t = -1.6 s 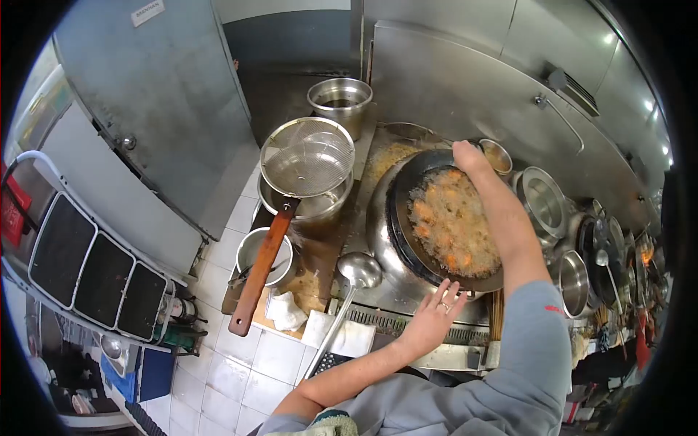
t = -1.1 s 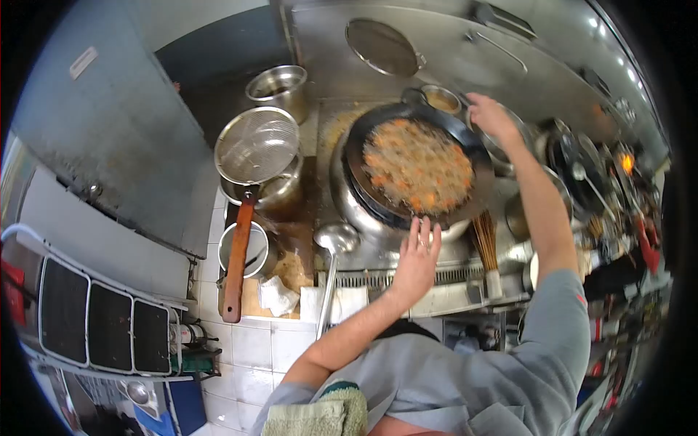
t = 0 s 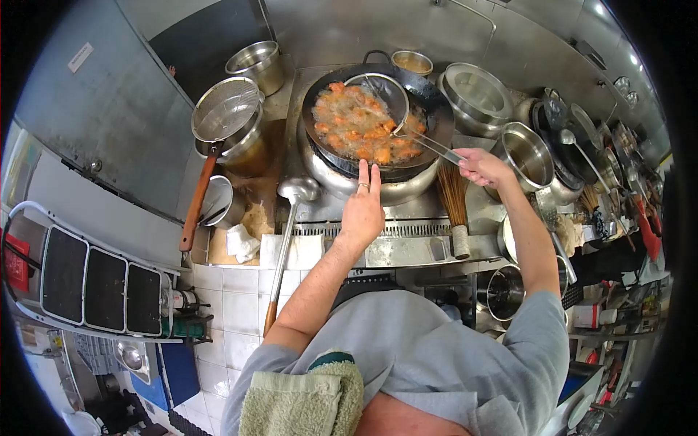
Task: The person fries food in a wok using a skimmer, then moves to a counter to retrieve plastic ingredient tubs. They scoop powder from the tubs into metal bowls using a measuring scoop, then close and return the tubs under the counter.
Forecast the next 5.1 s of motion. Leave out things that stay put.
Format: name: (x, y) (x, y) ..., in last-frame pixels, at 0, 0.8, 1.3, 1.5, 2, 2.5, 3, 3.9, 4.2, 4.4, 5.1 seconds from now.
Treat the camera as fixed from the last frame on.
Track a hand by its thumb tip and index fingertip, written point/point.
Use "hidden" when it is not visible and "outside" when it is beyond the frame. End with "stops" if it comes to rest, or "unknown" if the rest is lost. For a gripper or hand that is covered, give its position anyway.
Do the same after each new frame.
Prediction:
long-handled fine mesh skimmer: (377, 105) (409, 92) (386, 92) (423, 63) (397, 100) (383, 93) (395, 110) (379, 107) (377, 93) (373, 106) (379, 69)
left hand: (373, 209)/(371, 167) (388, 213)/(378, 174) (379, 203)/(368, 165) (380, 203)/(370, 167) (376, 203)/(367, 164) (381, 214)/(373, 174) (381, 205)/(371, 167) (380, 206)/(368, 166) unknown
right hand: (461, 165)/(451, 153) (548, 195)/(537, 165) (501, 164)/(491, 140) (510, 143)/(502, 122) (465, 164)/(456, 154) (503, 173)/(491, 149) (518, 191)/(508, 163) (496, 190)/(489, 163) (508, 198)/(501, 171) (495, 196)/(488, 170) (457, 150)/(452, 129)

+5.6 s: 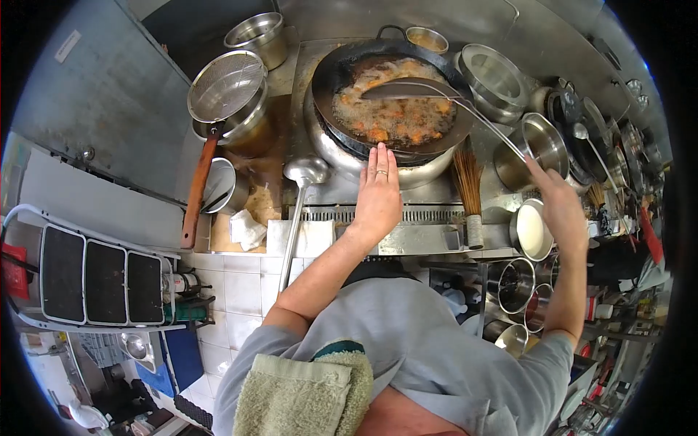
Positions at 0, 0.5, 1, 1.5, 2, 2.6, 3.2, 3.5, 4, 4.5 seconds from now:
long-handled fine mesh skimmer: (407, 90) (399, 64) (452, 58) (423, 51) (398, 113) (405, 114) stops
off-white cloth: hidden hidden hidden hidden hidden (452, 410) (452, 410) (456, 412) (442, 419) (452, 430)
left hand: (396, 194)/(387, 152) (398, 195)/(390, 152) (415, 160)/(411, 154) (420, 162)/(416, 157) (419, 169)/(420, 142) (410, 172)/(417, 148) (437, 303)/(451, 288) (445, 393)/(456, 386) (457, 426)/(445, 431) (456, 430)/(448, 433)
right hand: (547, 191)/(528, 156) (526, 184)/(518, 154) (513, 184)/(516, 161) (488, 159)/(489, 137) (446, 199)/(451, 173) (435, 323)/(441, 317) (455, 395)/(447, 394) (454, 416)/(453, 411) (457, 426)/(457, 419) outside/(456, 431)

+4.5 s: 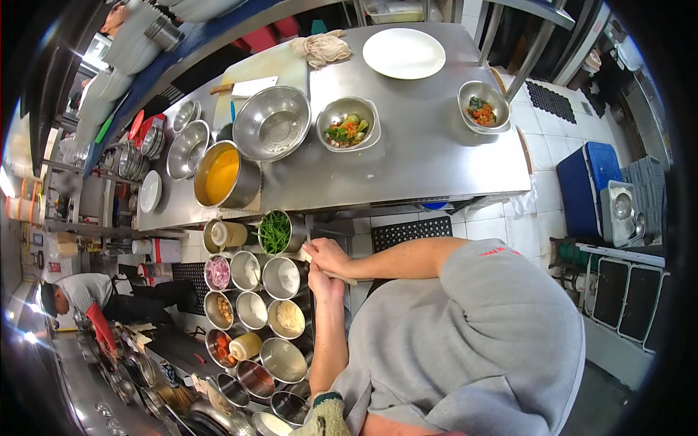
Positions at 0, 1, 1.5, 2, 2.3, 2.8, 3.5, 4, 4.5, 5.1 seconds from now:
off-white cloth: (321, 265) (299, 242) (299, 242) (306, 248) (304, 246) (288, 237) (293, 234) (287, 238) (293, 249) (357, 257)
steel pot of green scallions: (278, 232) (275, 233) (269, 231) (254, 235) (266, 235) (298, 191) (318, 168) stops
left hand: (312, 258)/(320, 245) (293, 251)/(286, 246) (286, 243)/(282, 241) (274, 251)/(270, 251) (278, 253)/(276, 253) (308, 218)/(307, 216) (274, 243)/(273, 242) (275, 248)/(266, 241) (263, 261)/(262, 252) (334, 277)/(320, 274)
right hand: (305, 244)/(311, 251) (357, 251)/(356, 246) (335, 244)/(331, 242) (315, 232)/(319, 230) (301, 221)/(306, 219) (312, 234)/(307, 225) (305, 223)/(301, 216) (287, 221)/(270, 218) (282, 225)/(279, 215) (350, 229)/(341, 232)

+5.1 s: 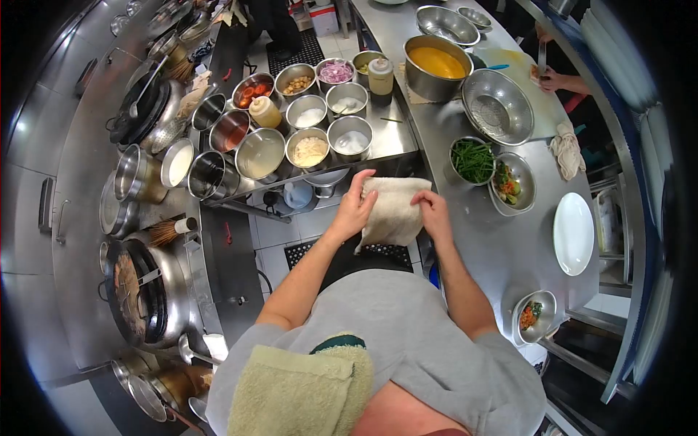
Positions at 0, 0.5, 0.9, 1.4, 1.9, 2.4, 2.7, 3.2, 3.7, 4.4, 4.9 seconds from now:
off-white cloth: (394, 210) (394, 137) (391, 148) (397, 144) (390, 156) stops
steel pot of green scallions: (470, 161) (470, 161) (470, 161) (470, 161) (470, 161) (417, 123) (396, 124) stops
steel pot of white powder: (350, 138) (350, 138) (350, 138) (350, 138) (350, 138) (350, 138) (350, 138) (350, 138) (350, 138) (364, 148) (449, 215)
left hand: (375, 191)/(375, 176) (379, 126)/(387, 119) (383, 123)/(381, 124) (399, 141)/(410, 133) (380, 187)/(386, 176) (309, 257)/(308, 247) (282, 244)/(281, 235) (242, 237)/(223, 225) (253, 233)/(234, 222) (313, 163)/(316, 155) (351, 119)/(351, 113)
right hand: (419, 200)/(414, 191) (407, 128)/(403, 123) (400, 131)/(397, 123) (464, 207)/(459, 209) (473, 181)/(471, 181) (430, 141)/(424, 142) (406, 139)/(404, 141) (408, 223)/(410, 228) (377, 193)/(379, 191) (375, 175)/(372, 167) (444, 251)/(443, 241)

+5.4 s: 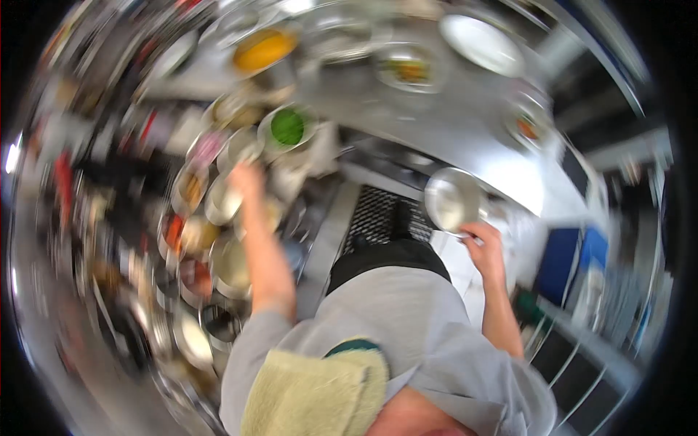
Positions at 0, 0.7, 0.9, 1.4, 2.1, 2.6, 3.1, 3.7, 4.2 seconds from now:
steel pot of white powder: (452, 201) (554, 208) (597, 213) (585, 245) (608, 247) (612, 205) (618, 182) (602, 119) (583, 83)
steel pot of white powder with a spoon: (240, 153) (393, 173) (466, 190) (532, 180) (545, 207) (578, 184) (565, 106) (541, 69) (559, 62)
left hand: (253, 167)/(248, 171) (407, 226)/(393, 212) (474, 238)/(461, 221) (532, 197)/(529, 190) (553, 205)/(551, 201) (580, 180)/(577, 177) (571, 115)/(569, 113) (550, 78)/(547, 80) (567, 69)/(563, 59)
right hand: (466, 236)/(464, 228) (596, 249)/(592, 225) (604, 237)/(601, 215) (583, 268)/(584, 267) (608, 263)/(609, 262) (616, 221)/(616, 219) (621, 193)/(621, 193) (610, 130)/(609, 130) (593, 92)/(592, 91)

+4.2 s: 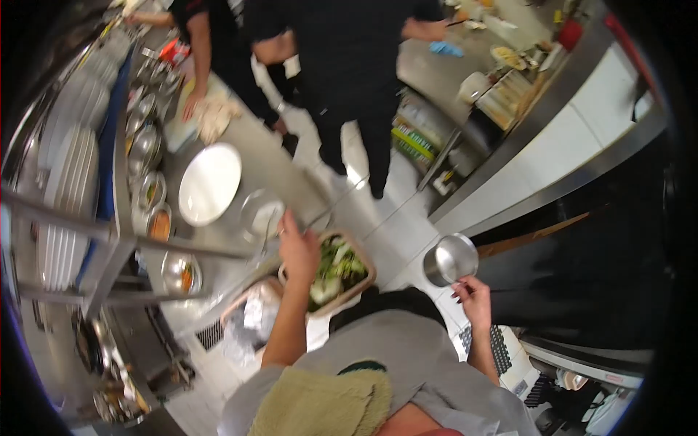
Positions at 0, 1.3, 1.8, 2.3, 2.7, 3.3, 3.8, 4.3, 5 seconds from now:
steel pot of white powder: (450, 261) (384, 117) (425, 73) (428, 56) (422, 45) (445, 39) stops
steel pot of white powder with a spoon: (263, 215) (326, 117) (391, 46) (423, 44) (426, 35) (456, 34) stops
left hand: (306, 230)/(292, 211) (336, 129)/(334, 135) (403, 52)/(395, 54) (419, 50)/(420, 47) (419, 36)/(424, 36) (444, 34)/(450, 33) (410, 33)/(411, 33) (403, 43)/(404, 44) (397, 47)/(400, 50)
right hand: (453, 286)/(456, 284) (407, 131)/(406, 126) (434, 85)/(434, 83) (433, 65)/(435, 59) (442, 71)/(449, 70) (443, 71)/(447, 71) (461, 55)/(465, 57) (465, 65)/(470, 70) (462, 61)/(468, 66)

